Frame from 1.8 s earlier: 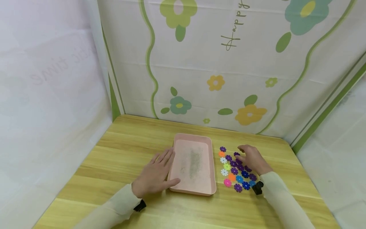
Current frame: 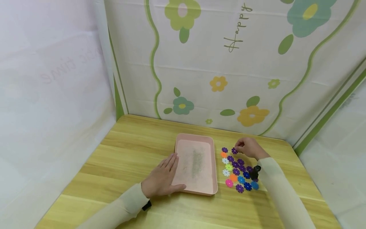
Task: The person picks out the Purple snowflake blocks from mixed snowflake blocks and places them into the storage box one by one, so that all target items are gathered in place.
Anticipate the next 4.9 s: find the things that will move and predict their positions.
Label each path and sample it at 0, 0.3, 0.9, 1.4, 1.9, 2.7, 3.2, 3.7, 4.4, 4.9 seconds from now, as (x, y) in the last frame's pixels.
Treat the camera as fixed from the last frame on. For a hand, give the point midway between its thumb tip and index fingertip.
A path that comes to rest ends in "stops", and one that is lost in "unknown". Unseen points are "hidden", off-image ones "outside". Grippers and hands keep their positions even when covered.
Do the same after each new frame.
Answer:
purple snowflake block: (234, 151) (223, 146) (195, 143) (185, 143) stops
right hand: (236, 150) (226, 146) (196, 142) (186, 142) (185, 142) (216, 146) (244, 164) (244, 186) (238, 189) (239, 190)

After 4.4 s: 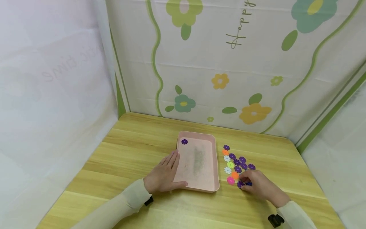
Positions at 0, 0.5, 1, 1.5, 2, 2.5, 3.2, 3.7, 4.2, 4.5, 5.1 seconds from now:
purple snowflake block: (241, 184) (240, 184) (236, 178) (221, 163) (198, 150) (185, 147) stops
right hand: (240, 187) (241, 188) (239, 178) (224, 163) (201, 150) (188, 146) (185, 149) (193, 150) (222, 161) (244, 169) (260, 175)

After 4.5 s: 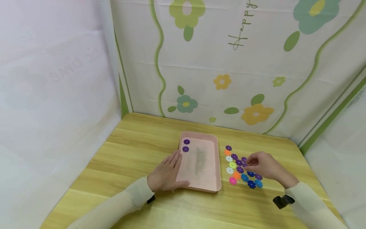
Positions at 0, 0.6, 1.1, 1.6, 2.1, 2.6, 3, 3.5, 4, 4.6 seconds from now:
purple snowflake block: (259, 177) (259, 177) (257, 175) (258, 175) (256, 170) (235, 162) (212, 157) (191, 155) (186, 157) (185, 158)
right hand: (245, 169) (262, 176) (260, 177) (260, 177) (261, 172) (240, 164) (216, 158) (195, 155) (189, 158) (193, 155)

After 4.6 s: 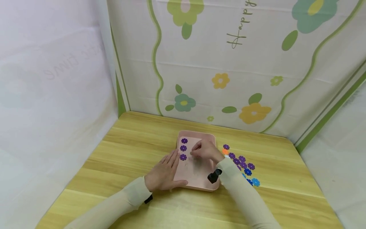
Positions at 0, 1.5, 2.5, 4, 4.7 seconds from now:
purple snowflake block: (226, 147) (226, 147) (226, 147) (192, 157) (183, 166)
right hand: (191, 154) (226, 148) (228, 147) (194, 157) (185, 165)

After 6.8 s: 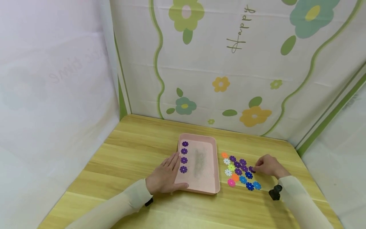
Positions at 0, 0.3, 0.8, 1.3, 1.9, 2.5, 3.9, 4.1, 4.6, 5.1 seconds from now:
purple snowflake block: (252, 169) (252, 169) (252, 169) (243, 165) (211, 168) (184, 176) (183, 180) stops
right hand: (256, 170) (253, 171) (255, 169) (245, 166) (214, 169) (186, 175) (223, 162) (233, 162) (244, 162) (243, 163)

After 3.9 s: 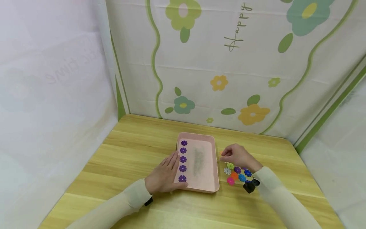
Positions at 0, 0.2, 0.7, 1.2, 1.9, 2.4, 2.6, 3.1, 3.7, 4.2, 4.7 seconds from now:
purple snowflake block: (241, 160) (241, 160) (241, 160) (241, 160) (236, 155) (221, 145) (213, 143) (204, 143) stops
right hand: (222, 160) (232, 160) (243, 160) (242, 161) (239, 155) (224, 145) (216, 143) (204, 142) (203, 142) (215, 142) (236, 153)

